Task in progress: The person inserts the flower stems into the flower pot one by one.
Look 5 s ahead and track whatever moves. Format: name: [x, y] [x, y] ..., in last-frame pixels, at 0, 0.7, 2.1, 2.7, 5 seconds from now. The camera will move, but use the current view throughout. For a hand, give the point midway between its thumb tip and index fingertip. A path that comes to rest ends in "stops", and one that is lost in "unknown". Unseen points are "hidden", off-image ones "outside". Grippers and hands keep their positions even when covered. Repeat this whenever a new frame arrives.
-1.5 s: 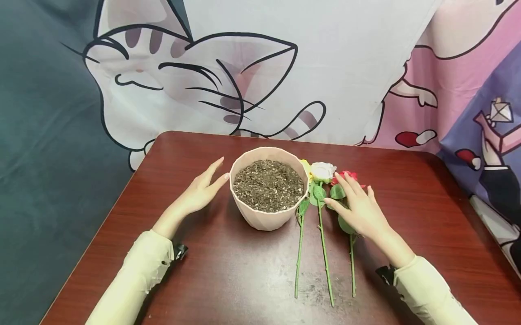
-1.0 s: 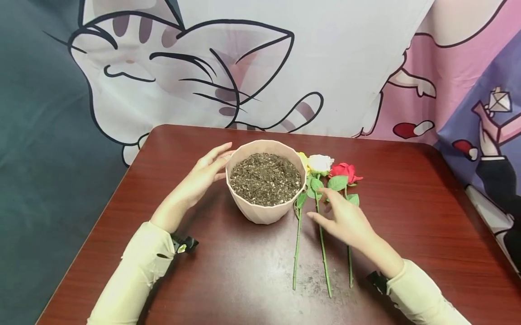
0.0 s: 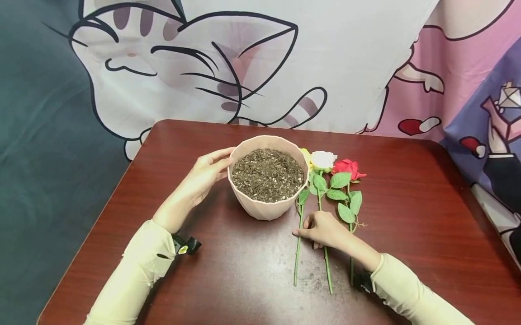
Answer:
yellow rose with stem: [302, 209] [299, 208] [337, 118] [367, 79] [245, 90]
right hand: [299, 234] [305, 231] [340, 176] [300, 121] [261, 135]

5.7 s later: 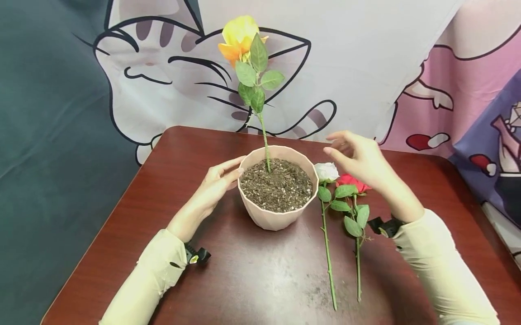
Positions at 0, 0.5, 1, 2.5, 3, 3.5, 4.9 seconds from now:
white rose with stem: [325, 225] [325, 225] [325, 225] [331, 215] [358, 171] [405, 121] [299, 102]
right hand: [326, 145] [362, 172] [342, 229] [338, 252] [358, 219] [380, 166] [285, 155]

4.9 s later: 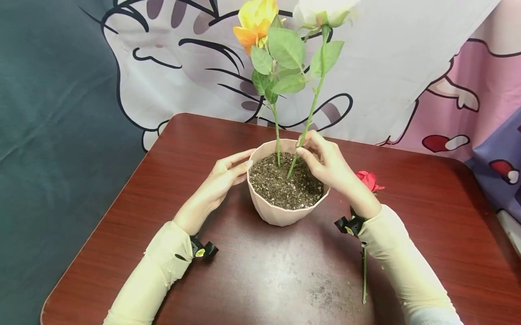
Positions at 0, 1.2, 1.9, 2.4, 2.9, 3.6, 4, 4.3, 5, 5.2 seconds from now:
white rose with stem: [317, 94] [303, 95] stops
red rose with stem: [364, 248] [364, 248] [364, 248] [364, 248] [364, 248] [378, 233] [375, 231] [390, 214] [490, 144] [479, 130]
right hand: [298, 150] [317, 147] [388, 173] [391, 215] [378, 242] [371, 254] [369, 250] [380, 234] [430, 167] [410, 150]

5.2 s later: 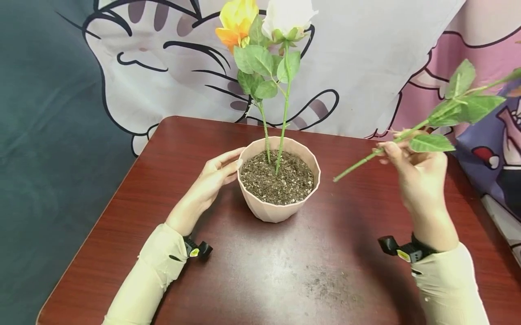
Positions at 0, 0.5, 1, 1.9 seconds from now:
red rose with stem: [440, 116] [361, 106] [333, 118] [323, 122]
right hand: [392, 140] [326, 144] [309, 154] [305, 158]

